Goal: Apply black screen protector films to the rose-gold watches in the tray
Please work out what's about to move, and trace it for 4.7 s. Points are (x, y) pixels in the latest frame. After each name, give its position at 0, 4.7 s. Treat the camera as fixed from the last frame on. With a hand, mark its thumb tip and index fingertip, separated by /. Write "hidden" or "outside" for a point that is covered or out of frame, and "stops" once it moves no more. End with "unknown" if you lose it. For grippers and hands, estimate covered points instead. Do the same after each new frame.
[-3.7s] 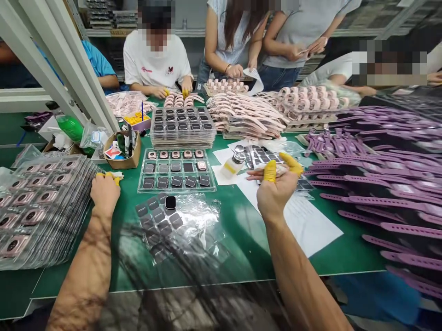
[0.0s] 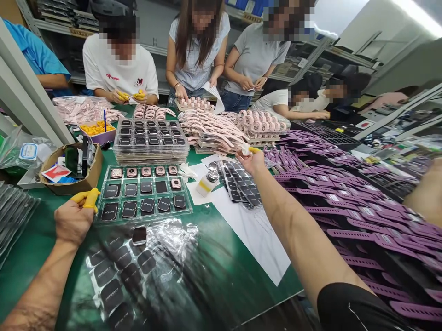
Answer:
right hand: (241, 144)/(240, 145) (246, 163)/(251, 160)

